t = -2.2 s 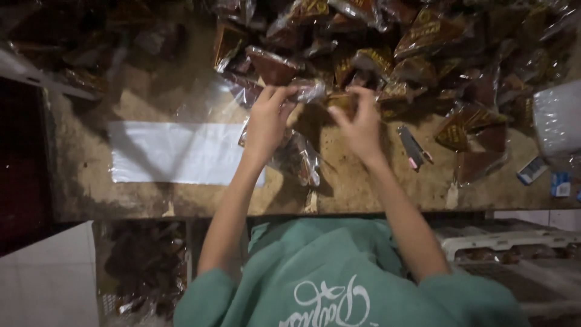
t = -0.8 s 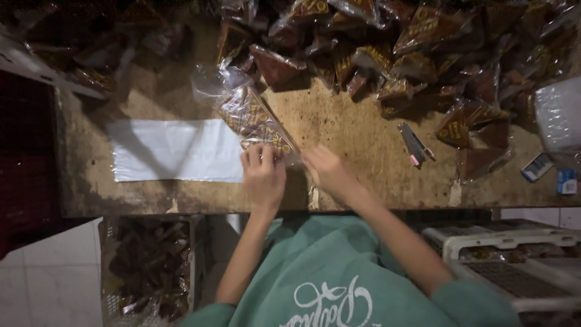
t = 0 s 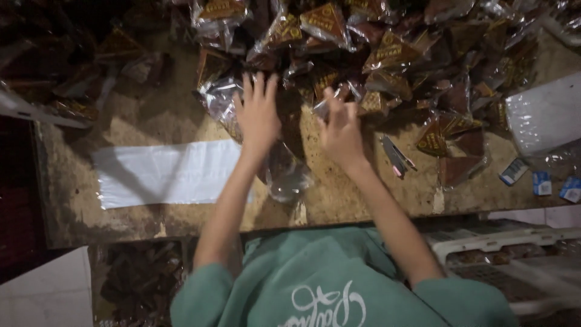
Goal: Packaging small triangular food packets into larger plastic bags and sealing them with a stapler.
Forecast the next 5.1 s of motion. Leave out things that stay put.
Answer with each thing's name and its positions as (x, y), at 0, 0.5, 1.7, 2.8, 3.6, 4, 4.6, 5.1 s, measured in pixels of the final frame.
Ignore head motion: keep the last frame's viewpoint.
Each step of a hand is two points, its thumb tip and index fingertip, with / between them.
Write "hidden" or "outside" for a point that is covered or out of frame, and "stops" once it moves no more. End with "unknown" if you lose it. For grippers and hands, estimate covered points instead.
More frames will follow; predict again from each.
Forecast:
clear plastic bag of triangular packets: (259, 132) (259, 132) (285, 149) (273, 144) (285, 155) (286, 155) (298, 171) (287, 174)
brown triangular food packet: (261, 77) (295, 168) hidden hidden hidden hidden hidden hidden
brown triangular food packet: (332, 104) (318, 146) (342, 185) (371, 175) (335, 193) (332, 181) hidden hidden
left hand: (272, 111)/(276, 88) (302, 151)/(308, 127) (325, 186)/(319, 188) (303, 183)/(299, 182) (317, 201)/(315, 198) (332, 199)/(328, 199) (368, 217)/(363, 216) (345, 236)/(335, 197)
right hand: (328, 119)/(326, 95) (301, 152)/(328, 112) (337, 181)/(339, 171) (357, 188)/(381, 156) (331, 193)/(326, 179) (335, 187)/(340, 170) (341, 213)/(336, 196) (347, 204)/(330, 195)

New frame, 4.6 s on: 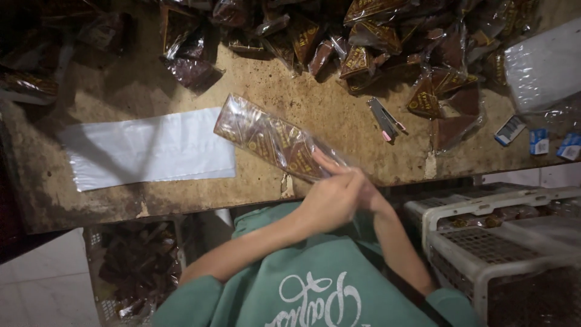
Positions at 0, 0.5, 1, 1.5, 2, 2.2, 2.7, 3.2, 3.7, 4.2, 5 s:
clear plastic bag of triangular packets: (281, 144) (270, 146) (312, 169) (336, 179) (318, 183) (308, 176) (346, 200) (341, 179) (348, 180) (343, 169) (357, 165)
small metal stapler with pink tips: (386, 119) (386, 119) (386, 119) (386, 119) (386, 119) (386, 119) (386, 119) (386, 119) (386, 119) (382, 120) (412, 177)
left hand: (356, 188)/(350, 187) (332, 208)/(320, 168) (325, 193)/(330, 158) (331, 196)/(335, 174) (313, 201)/(316, 181) (295, 178)/(295, 177) (343, 211)/(330, 199) (345, 183)/(339, 186) (364, 172)/(353, 162) (358, 172)/(355, 158) (379, 177)/(383, 169)
right hand: (329, 186)/(323, 169) (334, 176)/(317, 168) (359, 193)/(354, 177) (401, 204)/(447, 182) (364, 214)/(372, 195) (364, 177)/(362, 194) (344, 216)/(368, 195) (359, 191)/(361, 172) (366, 172)/(362, 186) (374, 122)/(381, 110) (426, 179)/(388, 161)

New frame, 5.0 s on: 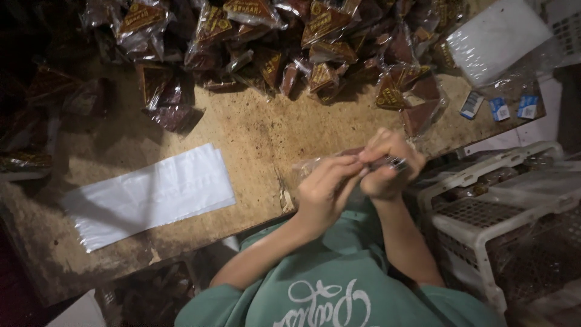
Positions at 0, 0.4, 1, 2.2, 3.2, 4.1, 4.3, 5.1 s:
clear plastic bag of triangular packets: (340, 165) (301, 152) (531, 238) hidden hidden hidden hidden hidden
clear plastic bag for triangular packets: hidden hidden hidden (173, 190) (240, 150) (238, 147) (235, 148) (243, 153)
small metal stapler with pink tips: (389, 164) (368, 102) (359, 125) (377, 111) stops
brown triangular food packet: hidden hidden hidden hidden (307, 157) (274, 182) (274, 189) hidden
brown triangular food packet: hidden hidden hidden hidden (353, 143) (321, 152) (324, 154) (289, 176)
left hand: (362, 171)/(363, 163) (325, 166)/(317, 122) (264, 155)/(240, 128) (183, 183)/(183, 183) (318, 156)/(299, 134) (281, 177)/(260, 176) (277, 184)/(265, 178) (270, 190)/(270, 186)
right hand: (398, 164)/(366, 155) (372, 101)/(372, 106) (498, 252)/(555, 243) (362, 132)/(368, 114) (345, 157)/(352, 135) (309, 158)/(326, 126) (313, 161)/(332, 127) (284, 180)/(282, 160)

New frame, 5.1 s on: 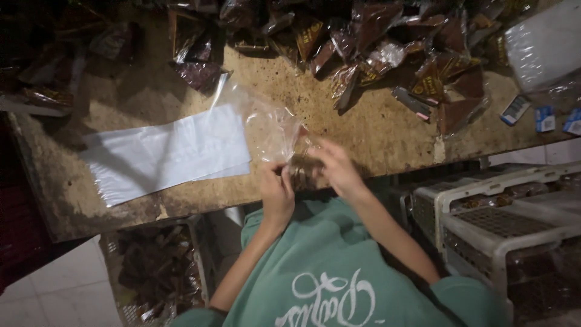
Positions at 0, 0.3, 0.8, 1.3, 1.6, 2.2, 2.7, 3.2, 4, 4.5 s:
clear plastic bag for triangular packets: (265, 127) (280, 140) (276, 127) (276, 127) (268, 122) (265, 112) (260, 105) (263, 104) (265, 107) (268, 112)
brown triangular food packet: (306, 159) (293, 149) hidden hidden hidden hidden hidden hidden hidden hidden
brown triangular food packet: (323, 59) (323, 59) (322, 56) (299, 140) (300, 139) hidden hidden hidden hidden hidden
brown triangular food packet: (345, 88) (345, 88) (359, 96) (344, 132) (324, 152) hidden hidden hidden hidden hidden
brown triangular food packet: hidden hidden hidden hidden hidden hidden (336, 49) (335, 63) (305, 127) hidden
left hand: (285, 170)/(285, 166) (307, 169)/(298, 163) (315, 73)/(311, 64) (315, 157)/(293, 121) (325, 169)/(311, 130) (277, 143)/(278, 133) (281, 130)/(276, 87) (286, 138)/(289, 105) (305, 153)/(302, 151) (330, 68)/(331, 48)
right hand: (301, 162)/(301, 142) (305, 142)/(311, 135) (359, 110)/(357, 89) (333, 146)/(351, 119) (314, 166)/(326, 138) (309, 148)/(308, 138) (343, 102)/(367, 82) (320, 70)/(339, 34) (311, 137)/(310, 121) (367, 68)/(390, 41)

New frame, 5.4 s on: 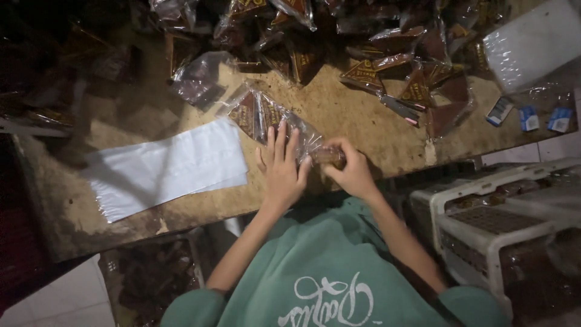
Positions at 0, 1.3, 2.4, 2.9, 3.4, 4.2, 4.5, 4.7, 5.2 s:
clear plastic bag for triangular packets: (268, 118) (249, 104) (252, 109) (269, 108) (273, 112) (326, 156) (329, 160) (322, 161) (337, 156)
brown triangular food packet: hidden (310, 62) (323, 98) (319, 151) (313, 137) hidden hidden hidden hidden
left hand: (307, 159)/(297, 130) (275, 160)/(277, 151) (275, 157)/(277, 131) (303, 159)/(300, 157) (325, 163)/(321, 160) (328, 180)/(329, 148) (321, 179)/(326, 156) (322, 171)/(317, 163) (351, 170)/(342, 167)
right hand: (321, 166)/(324, 143) (304, 80)/(316, 48) (310, 112)/(331, 74) (311, 151)/(309, 143) (322, 167)/(320, 149) (385, 144)/(385, 132) (372, 163)/(374, 149) (362, 152)/(362, 155) (356, 158)/(364, 141)

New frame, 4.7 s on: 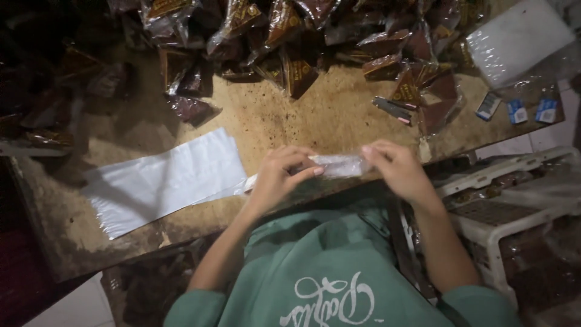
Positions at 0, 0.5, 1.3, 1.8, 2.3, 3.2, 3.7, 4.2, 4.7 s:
clear plastic bag for triangular packets: (322, 166) (337, 160) (389, 156) (398, 161) (391, 159) (387, 153) (391, 151) (347, 141) outside
small metal stapler with pink tips: (393, 110) (393, 110) (393, 110) (393, 110) (402, 104) (423, 151) (443, 123) (375, 116) (375, 116)
left hand: (323, 176)/(318, 168) (352, 173)/(342, 171) (393, 161)/(389, 160) (407, 162)/(396, 148) (391, 174)/(394, 150) (400, 158)/(397, 149) (396, 152)/(395, 144) (321, 123)/(321, 111) (208, 153)/(195, 158)
right hand: (361, 155)/(361, 158) (355, 161)/(362, 144) (406, 156)/(434, 141) (395, 162)/(400, 158) (392, 112)/(389, 114) (450, 147)/(414, 142) (494, 112)/(434, 119) (348, 164)/(379, 130) (555, 301)/(573, 317)

